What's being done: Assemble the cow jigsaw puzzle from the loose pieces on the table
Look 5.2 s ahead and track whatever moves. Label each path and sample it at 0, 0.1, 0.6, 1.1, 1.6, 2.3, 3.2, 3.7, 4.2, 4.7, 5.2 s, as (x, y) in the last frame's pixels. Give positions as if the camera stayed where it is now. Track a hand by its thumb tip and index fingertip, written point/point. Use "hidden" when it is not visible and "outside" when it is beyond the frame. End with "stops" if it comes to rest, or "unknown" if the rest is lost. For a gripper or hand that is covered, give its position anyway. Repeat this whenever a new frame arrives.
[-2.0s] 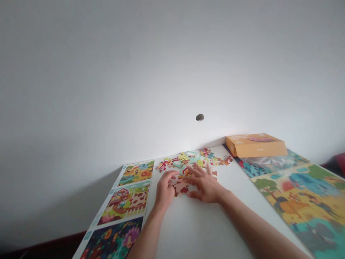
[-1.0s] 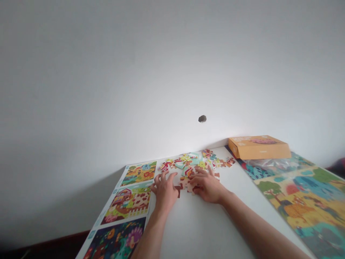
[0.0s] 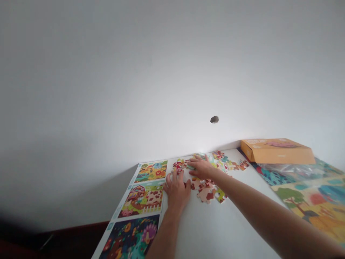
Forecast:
cow face puzzle piece with pink snout: hidden hidden hidden hidden hidden (200, 189) (202, 224) (202, 224) (202, 224) (202, 225) (201, 216)
pink puzzle piece with brown patches: (205, 193) (205, 193) (205, 193) (205, 193) (213, 205) (211, 202) (207, 191) (205, 189) (204, 187) (208, 188) (208, 185)
left hand: (186, 181)/(182, 171) (186, 180)/(183, 172) (189, 181)/(187, 174) (197, 183)/(199, 177) (205, 198)/(202, 179) (202, 192)/(200, 178) (188, 184)/(194, 179) (185, 181)/(189, 176) (189, 183)/(192, 177) (204, 212)/(207, 178) (197, 201)/(203, 177)
right hand: (190, 173)/(186, 166) (194, 171)/(191, 167) (210, 163)/(205, 160) (202, 170)/(200, 167) (192, 164)/(198, 159) (211, 195)/(197, 179) (209, 195)/(207, 185) (211, 190)/(212, 178) (212, 182)/(211, 174) (214, 193)/(207, 186) (211, 190)/(210, 183)

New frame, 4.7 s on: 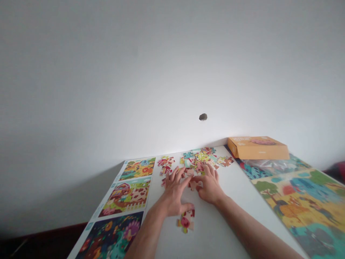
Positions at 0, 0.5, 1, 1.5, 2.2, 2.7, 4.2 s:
cow face puzzle piece with pink snout: (186, 219) (185, 211) (179, 205) (180, 208) stops
left hand: (189, 207)/(193, 175) (182, 197)/(190, 173) (168, 181)/(177, 170) (176, 186)/(181, 171) (178, 192)/(186, 176) (174, 186)/(181, 173) (185, 182)/(186, 174)
right hand: (200, 189)/(193, 182) (197, 186)/(196, 179) (187, 213)/(183, 194) (193, 188)/(196, 179) (198, 194)/(194, 180) (196, 199)/(192, 184) (193, 181)/(190, 175)

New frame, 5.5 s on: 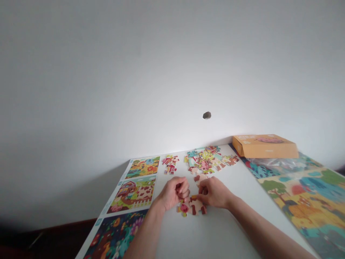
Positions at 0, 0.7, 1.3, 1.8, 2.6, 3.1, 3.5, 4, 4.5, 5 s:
pink puzzle piece with brown patches: (198, 206) (199, 207) (199, 207) (199, 204) (210, 193) (210, 192) hidden hidden hidden hidden
pink and brown cow body puzzle piece: (201, 179) (201, 179) (201, 179) (201, 179) (201, 179) (201, 179) (201, 179) (198, 179) (192, 174) (192, 174)
left hand: (185, 179)/(178, 192) (186, 180)/(179, 193) (184, 184)/(174, 196) (178, 177)/(168, 188) (191, 191)/(179, 197) (190, 192)/(179, 195) (190, 192)/(179, 194) (189, 191)/(180, 195) (188, 190)/(179, 195) (186, 193)/(194, 176)
right hand: (201, 196)/(203, 198) (200, 197)/(201, 194) (199, 199)/(201, 193) (199, 221)/(196, 197) (209, 193)/(214, 183) (207, 191)/(210, 182) (203, 189)/(202, 181) (197, 186)/(195, 178) (197, 196)/(190, 178) (208, 188)/(194, 175)

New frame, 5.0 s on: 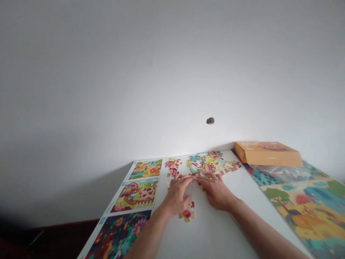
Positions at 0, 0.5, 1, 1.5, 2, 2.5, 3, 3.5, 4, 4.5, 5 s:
cow face puzzle piece with pink snout: (188, 212) (185, 206) (184, 204) stops
pink and brown cow body puzzle piece: (195, 178) (193, 178) (192, 176) (192, 176) (191, 175) (192, 188) (195, 192) (194, 200) stops
left hand: (187, 196)/(196, 180) (183, 194)/(191, 177) (173, 188)/(182, 177) (185, 186)/(189, 177) (184, 186)/(188, 180) (178, 197)/(188, 179) (179, 194)/(189, 183) (179, 194)/(187, 192) (184, 196)/(188, 199) (185, 200)/(189, 202) (186, 201)/(186, 205)
right hand: (210, 192)/(196, 179) (208, 200)/(195, 178) (220, 203)/(201, 184) (203, 186)/(198, 175) (203, 183)/(198, 178) (197, 199)/(194, 193) (198, 197)/(196, 192) (201, 208)/(193, 198) (201, 206)/(194, 197) (202, 206)/(193, 200) (201, 206)/(193, 200)

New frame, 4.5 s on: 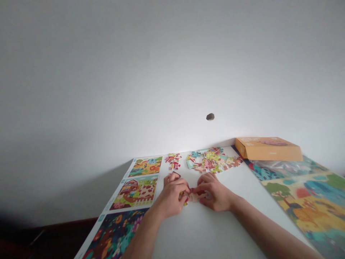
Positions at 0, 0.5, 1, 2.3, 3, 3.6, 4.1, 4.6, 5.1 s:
left hand: (185, 196)/(189, 198) (186, 197)/(186, 201) (187, 196)/(186, 202) (186, 195)/(186, 201) (186, 197)/(186, 202) (185, 193)/(185, 198) (186, 191)/(187, 193) (187, 193)/(190, 192) (184, 188)/(187, 190)
right hand: (202, 202)/(194, 196) (202, 201)/(193, 196) (201, 201)/(193, 197) (202, 200)/(194, 200) (202, 201)/(190, 198) (198, 200)/(189, 199) (206, 190)/(195, 182) (199, 202)/(196, 193) (198, 204)/(194, 191)

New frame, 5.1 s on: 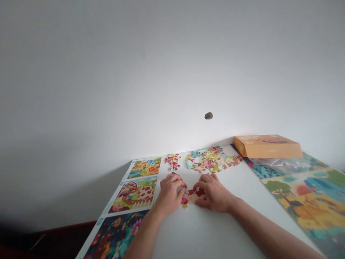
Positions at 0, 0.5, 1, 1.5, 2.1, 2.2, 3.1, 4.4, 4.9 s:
pink puzzle piece with brown patches: hidden hidden hidden hidden hidden hidden (208, 179) (206, 186) (206, 183)
pink and brown cow body puzzle piece: (196, 196) (196, 196) (197, 196) (198, 196) (197, 201) (197, 201) (200, 202) (198, 203) (197, 201)
left hand: (183, 189)/(186, 191) (183, 186)/(183, 190) (186, 192)/(185, 190) (187, 196)/(192, 190) (187, 198)/(189, 197) (188, 199)/(188, 198) (188, 200)/(188, 199) (190, 204)/(192, 199) (186, 203)/(193, 195)
right hand: (198, 204)/(194, 191) (200, 206)/(195, 191) (200, 204)/(195, 191) (201, 202)/(195, 190) (201, 211)/(198, 196) (201, 211)/(198, 195) (213, 175)/(210, 176) (203, 184)/(203, 176) (204, 189)/(203, 179)

